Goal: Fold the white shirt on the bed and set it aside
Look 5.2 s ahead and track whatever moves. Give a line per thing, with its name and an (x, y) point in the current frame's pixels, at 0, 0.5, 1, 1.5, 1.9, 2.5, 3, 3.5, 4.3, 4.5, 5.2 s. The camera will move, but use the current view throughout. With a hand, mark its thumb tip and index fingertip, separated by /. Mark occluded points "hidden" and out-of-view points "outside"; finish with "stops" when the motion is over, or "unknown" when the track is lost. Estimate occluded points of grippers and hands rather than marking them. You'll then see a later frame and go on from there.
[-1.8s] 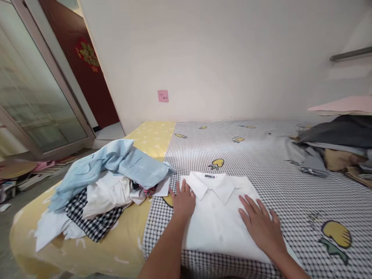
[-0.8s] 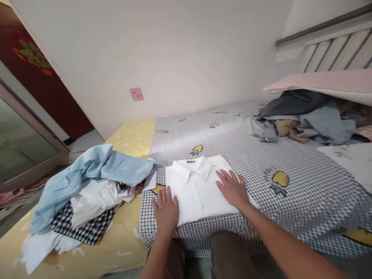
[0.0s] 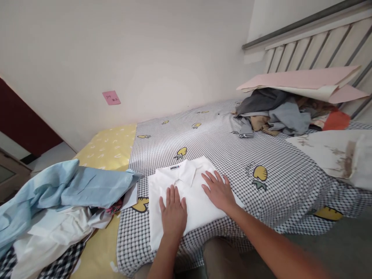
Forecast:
left hand: (181, 199)/(177, 187) (180, 198)/(177, 187) (180, 199)/(176, 187) (179, 199)/(176, 187) (180, 198)/(176, 187) (180, 198)/(176, 187) (183, 198)/(178, 187) (185, 198)/(178, 188) (158, 221)/(155, 206) (157, 223)/(154, 208) (156, 223)/(153, 208)
right hand: (204, 184)/(203, 174) (206, 188)/(204, 177) (194, 175)/(193, 167) (198, 177)/(198, 168) (223, 203)/(217, 189) (211, 188)/(208, 177) (206, 181)/(207, 172) (198, 186)/(197, 177) unknown

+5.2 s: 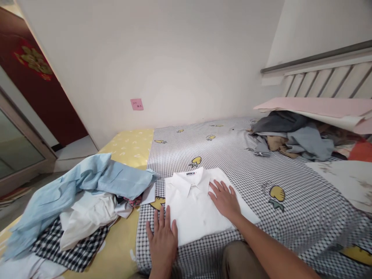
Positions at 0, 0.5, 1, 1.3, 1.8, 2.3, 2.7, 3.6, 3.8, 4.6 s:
left hand: (170, 222)/(167, 208) (160, 207)/(164, 202) (167, 193)/(165, 187) (168, 193)/(164, 187) (168, 193)/(164, 187) (168, 202)/(164, 194) (168, 216)/(163, 205) (169, 211)/(170, 203) (190, 202)/(188, 190) (193, 205)/(190, 193)

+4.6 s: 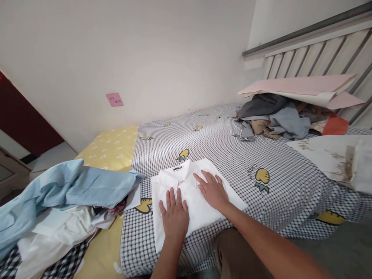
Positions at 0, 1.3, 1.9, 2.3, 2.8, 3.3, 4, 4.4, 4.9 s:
right hand: (201, 185)/(195, 175) (186, 173)/(188, 165) (197, 183)/(197, 173) (205, 186)/(205, 176) (202, 175)/(204, 167) unknown

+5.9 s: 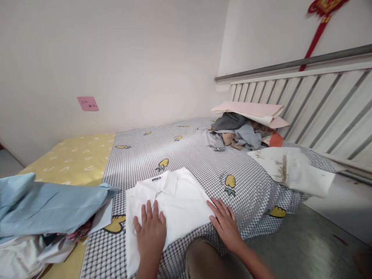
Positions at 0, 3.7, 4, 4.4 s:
white collared shirt: (171, 211) (227, 171) (225, 173) (225, 178)
right hand: (212, 215)/(206, 202) (223, 187)/(221, 189) (218, 189)/(216, 190) (217, 195)/(214, 197)

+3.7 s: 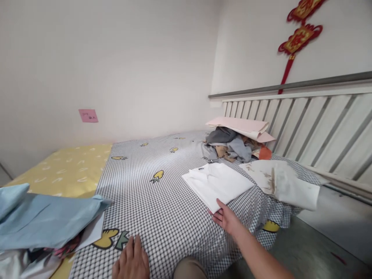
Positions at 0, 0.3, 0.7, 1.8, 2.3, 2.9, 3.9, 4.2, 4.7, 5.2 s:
white collared shirt: (217, 182) (216, 186) (215, 192) (195, 202) stops
light blue shirt: (35, 219) (35, 219) (35, 219) (35, 219) outside (5, 256) (0, 275) stops
right hand: (217, 199)/(214, 201) (212, 201)/(210, 202) (210, 207)/(208, 209) (161, 230)/(161, 218) (161, 231)/(160, 219) stops

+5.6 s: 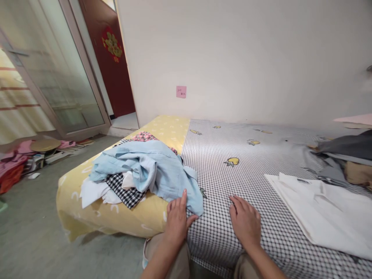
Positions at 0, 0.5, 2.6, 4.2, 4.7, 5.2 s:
light blue shirt: (149, 166) (148, 164) hidden hidden hidden (185, 211)
left hand: (191, 212)/(185, 193) (183, 203)/(187, 204) unknown

